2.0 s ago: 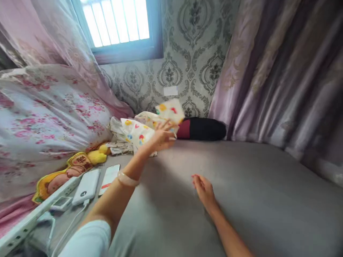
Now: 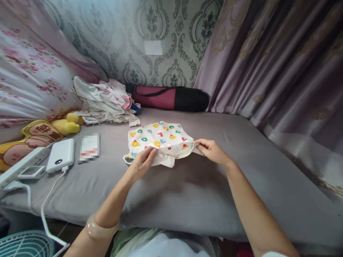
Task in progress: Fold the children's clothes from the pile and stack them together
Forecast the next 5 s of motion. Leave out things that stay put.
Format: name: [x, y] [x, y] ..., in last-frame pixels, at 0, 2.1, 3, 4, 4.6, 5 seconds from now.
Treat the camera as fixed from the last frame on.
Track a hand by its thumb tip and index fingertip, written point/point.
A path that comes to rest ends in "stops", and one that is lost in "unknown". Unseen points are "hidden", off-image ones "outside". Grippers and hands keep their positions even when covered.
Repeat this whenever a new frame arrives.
white child's shirt with colorful letters: [160, 141] [187, 100] [194, 94] [189, 100] [195, 99] [201, 92]
right hand: [196, 146]/[191, 146] [236, 64]/[236, 68] [225, 71]/[224, 75] [239, 62]/[238, 64] [252, 55]/[246, 66] [261, 55]/[254, 61]

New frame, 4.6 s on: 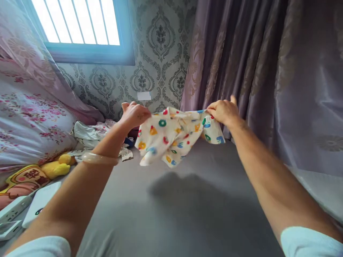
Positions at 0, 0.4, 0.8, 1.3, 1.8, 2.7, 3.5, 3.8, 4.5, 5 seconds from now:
white child's shirt with colorful letters: [174, 134] [177, 129] [172, 147] [175, 163] [171, 199] [170, 191] [170, 184] [170, 184] [170, 179] [170, 176]
left hand: [151, 113]/[151, 114] [145, 107]/[146, 107] [136, 106]/[140, 106] [94, 102]/[104, 93] [145, 139]/[146, 139] [152, 151]/[152, 153] [154, 151]/[151, 154] unknown
right hand: [201, 107]/[201, 112] [207, 106]/[205, 108] [212, 108]/[210, 111] [255, 101]/[242, 103] [200, 140]/[196, 141] [187, 151]/[186, 154] [186, 151]/[186, 152] [196, 152]/[197, 157] [201, 154]/[200, 150] [193, 175]/[191, 170]

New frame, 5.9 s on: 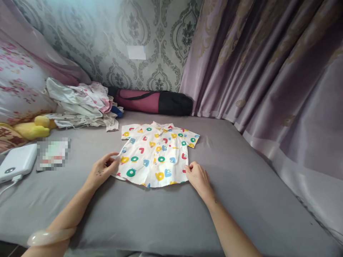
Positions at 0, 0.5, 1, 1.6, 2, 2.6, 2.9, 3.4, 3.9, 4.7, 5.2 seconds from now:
white child's shirt with colorful letters: [155, 153] [154, 153] [155, 154] [151, 152] [150, 153] [153, 152] [151, 152] [149, 153] [150, 153] [150, 158] [151, 153]
left hand: [120, 161]/[119, 156] [120, 162]/[120, 160] [118, 164]/[120, 163] [197, 145]/[195, 142] [202, 142]/[196, 137] [186, 124]/[185, 123] [168, 125]/[167, 123] [162, 131]/[160, 124] [161, 134]/[163, 127] [159, 133]/[160, 131] [159, 134]/[160, 133]
right hand: [188, 167]/[189, 171] [189, 165]/[189, 169] [189, 168]/[188, 166] [188, 170]/[187, 164] [188, 170]/[185, 165] [188, 171]/[184, 164] [184, 173]/[179, 162] [170, 175]/[164, 178] [170, 155]/[168, 161] [168, 132]/[172, 128] [160, 172]/[163, 161]

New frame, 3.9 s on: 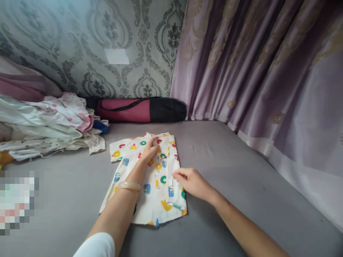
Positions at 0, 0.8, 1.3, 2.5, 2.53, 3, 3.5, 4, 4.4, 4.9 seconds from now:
white child's shirt with colorful letters: [150, 174] [149, 176] [150, 173] [147, 176] [147, 176] [149, 175] [149, 176] [158, 174] [158, 174] [160, 173]
left hand: [159, 147]/[159, 138] [155, 145]/[156, 143] [155, 147]/[156, 145] [118, 182]/[112, 188] [118, 182]/[112, 188] [118, 183]/[112, 188] [120, 179]/[118, 183] [143, 190]/[148, 186] [144, 191]/[149, 188] [152, 191]/[150, 174]
right hand: [176, 175]/[173, 182] [166, 143]/[169, 138] [166, 199]/[167, 181] [125, 160]/[122, 161] [120, 160]/[118, 160] [104, 163]/[111, 157] [128, 137]/[131, 136] [158, 145]/[160, 139] [161, 149]/[159, 145] [140, 147]/[142, 140]

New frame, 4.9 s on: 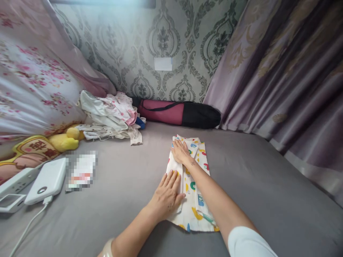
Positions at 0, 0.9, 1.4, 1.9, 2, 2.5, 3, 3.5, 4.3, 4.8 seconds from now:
left hand: [183, 194]/[180, 176] [182, 186]/[179, 173] [182, 191]/[179, 177] [181, 150]/[182, 142] [183, 149]/[182, 142] [184, 145]/[179, 137] [186, 158]/[184, 147] [183, 181]/[179, 165] [183, 225]/[181, 196] [161, 195]/[158, 189]
right hand: [172, 148]/[173, 141] [182, 146]/[187, 139] [191, 148]/[195, 144] [184, 152]/[184, 144] [184, 153]/[183, 145] [200, 149]/[204, 143] [192, 157]/[191, 147] [195, 181]/[194, 167] [194, 224]/[191, 199] [224, 207]/[220, 200]

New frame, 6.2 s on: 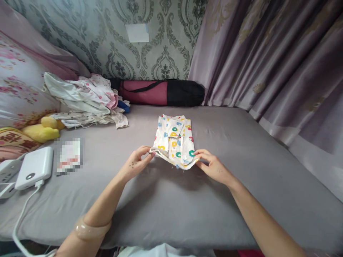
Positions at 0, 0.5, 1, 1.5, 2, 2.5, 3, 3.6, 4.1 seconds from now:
white child's shirt with colorful letters: [174, 142] [174, 137] stops
left hand: [156, 154]/[158, 155] [158, 136]/[156, 138] [157, 141]/[158, 134] [162, 142]/[163, 135] [169, 148]/[165, 139] [171, 143]/[170, 132] [167, 142]/[165, 132] [163, 155]/[165, 144] [158, 150]/[160, 153]
right hand: [196, 161]/[194, 163] [191, 140]/[193, 137] [191, 142]/[192, 137] [191, 143]/[188, 137] [176, 150]/[173, 140] [179, 145]/[177, 134] [182, 144]/[181, 132] [184, 154]/[181, 143] [187, 154]/[183, 152]

